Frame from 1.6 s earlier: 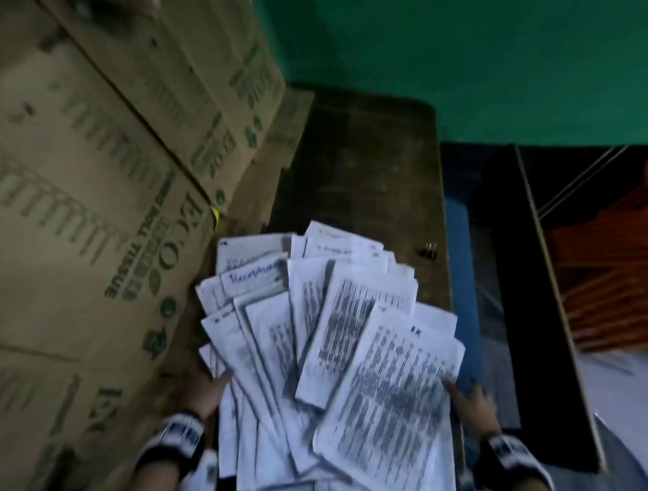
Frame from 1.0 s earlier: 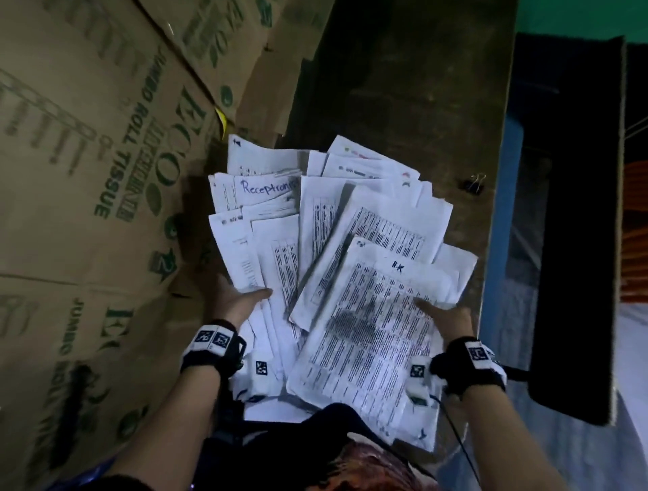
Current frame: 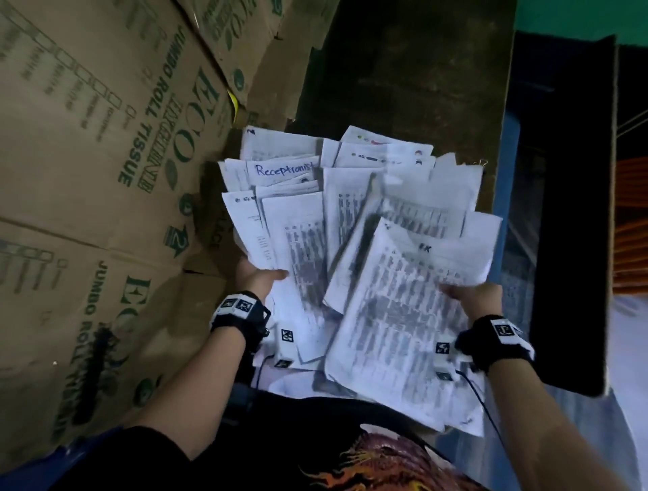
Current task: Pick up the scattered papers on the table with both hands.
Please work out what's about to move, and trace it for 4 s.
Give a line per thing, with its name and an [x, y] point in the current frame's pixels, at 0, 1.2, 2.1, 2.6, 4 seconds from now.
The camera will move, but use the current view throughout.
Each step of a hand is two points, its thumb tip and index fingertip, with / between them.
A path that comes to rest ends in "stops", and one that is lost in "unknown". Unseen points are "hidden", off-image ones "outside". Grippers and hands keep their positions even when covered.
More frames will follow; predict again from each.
stack of printed white papers: [359, 273] [405, 248] [335, 253] [341, 265] [347, 265]
left hand: [287, 270]/[258, 259] [283, 256]/[254, 241] [301, 246]/[266, 240] [295, 262]/[272, 264] [316, 270]/[301, 265]
right hand: [439, 287]/[460, 296] [496, 282]/[516, 260] [386, 254]/[432, 236] [396, 272]/[409, 265] [390, 281]/[413, 286]

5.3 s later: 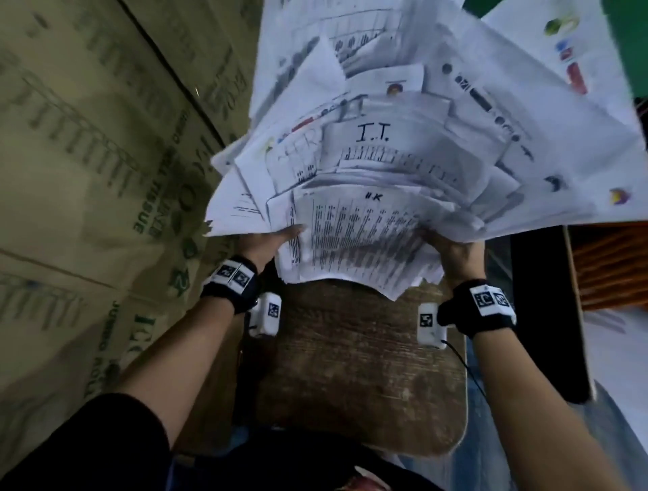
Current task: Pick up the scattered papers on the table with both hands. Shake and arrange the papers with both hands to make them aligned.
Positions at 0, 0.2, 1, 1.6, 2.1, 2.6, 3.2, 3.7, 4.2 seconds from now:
stack of printed white papers: [380, 162] [373, 177] [372, 185] [370, 200] [368, 209] [346, 300] [358, 303] [361, 305] [364, 307]
left hand: [306, 221]/[287, 216] [311, 254]/[301, 245] [307, 238]/[294, 218] [318, 235]/[301, 226] [317, 217]/[278, 218] [279, 283]/[281, 288] [300, 302]/[298, 295] [300, 295]/[299, 288] [301, 296]/[301, 287]
right hand: [415, 230]/[439, 212] [419, 258]/[431, 234] [405, 235]/[415, 222] [404, 240]/[408, 229] [405, 224]/[412, 221] [379, 285]/[403, 280] [346, 271]/[330, 225] [351, 282]/[339, 249] [354, 280]/[346, 249]

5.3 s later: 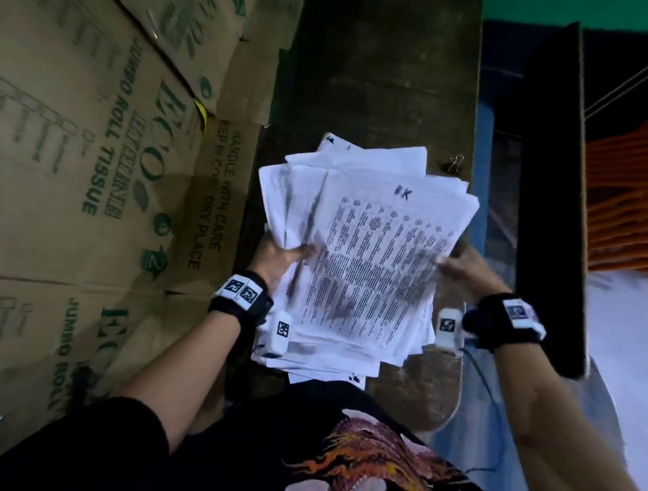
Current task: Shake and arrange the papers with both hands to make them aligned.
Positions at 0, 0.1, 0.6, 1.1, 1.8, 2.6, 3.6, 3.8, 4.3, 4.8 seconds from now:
stack of printed white papers: [359, 258] [362, 249] [382, 221] [384, 195] [379, 174] [388, 189] [348, 270] [348, 273] [384, 144] [389, 143]
left hand: [323, 245]/[308, 232] [325, 233]/[303, 222] [329, 218]/[309, 197] [342, 193]/[319, 174] [331, 181]/[324, 145] [334, 197]/[319, 177] [321, 269]/[274, 252] [315, 284]/[286, 260] [315, 202]/[297, 195] [309, 193]/[299, 171]
right hand: [424, 256]/[429, 232] [403, 264]/[409, 239] [425, 247]/[438, 224] [418, 208]/[442, 181] [395, 224]/[406, 211] [414, 216]/[429, 199] [381, 269]/[417, 262] [377, 272]/[405, 268] [420, 214]/[440, 197] [423, 191]/[444, 168]

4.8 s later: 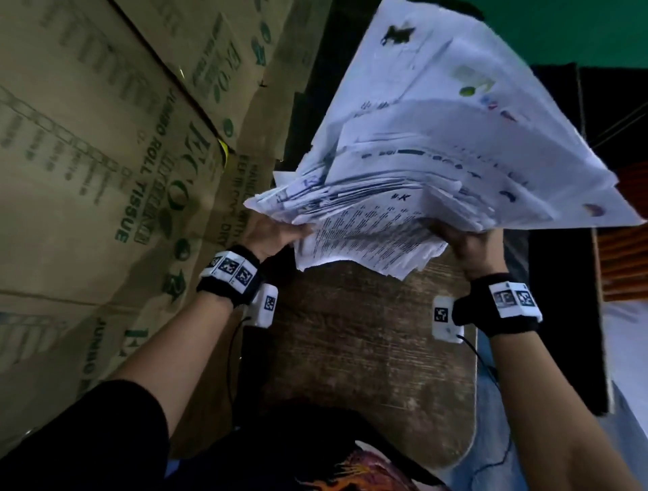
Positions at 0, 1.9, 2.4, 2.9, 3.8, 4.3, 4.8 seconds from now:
stack of printed white papers: [395, 177] [398, 187] [392, 180] [387, 174] [370, 262] [355, 292] [351, 291]
left hand: [320, 222]/[311, 202] [344, 237]/[337, 214] unknown
right hand: [428, 221]/[447, 199] [419, 233]/[436, 208] unknown

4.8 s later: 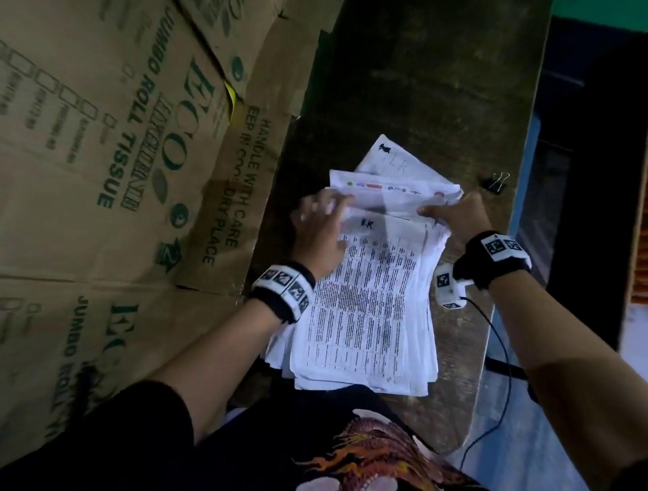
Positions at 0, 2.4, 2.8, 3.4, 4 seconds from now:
stack of printed white papers: [364, 283] [491, 233] [531, 229] [541, 258] [529, 178]
left hand: [344, 243]/[348, 201] [422, 172]/[403, 166] [415, 172]/[426, 136] [370, 244]/[390, 199] [393, 180]/[372, 144]

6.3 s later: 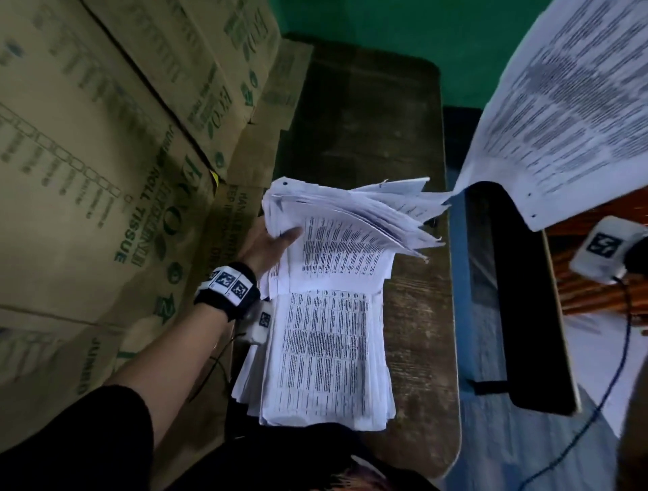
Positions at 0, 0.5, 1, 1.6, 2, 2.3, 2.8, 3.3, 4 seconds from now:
stack of printed white papers: [334, 248] [334, 274] [339, 250] [357, 224] [347, 240] [345, 246] [343, 234] [336, 253] [340, 295]
left hand: [303, 225]/[300, 213] [308, 230]/[309, 221] [322, 198]/[328, 192] [323, 196]/[321, 180] [306, 229]/[283, 222] [296, 248]/[292, 239] [288, 252]/[285, 224] [289, 270]/[291, 246] [281, 318]/[279, 297]

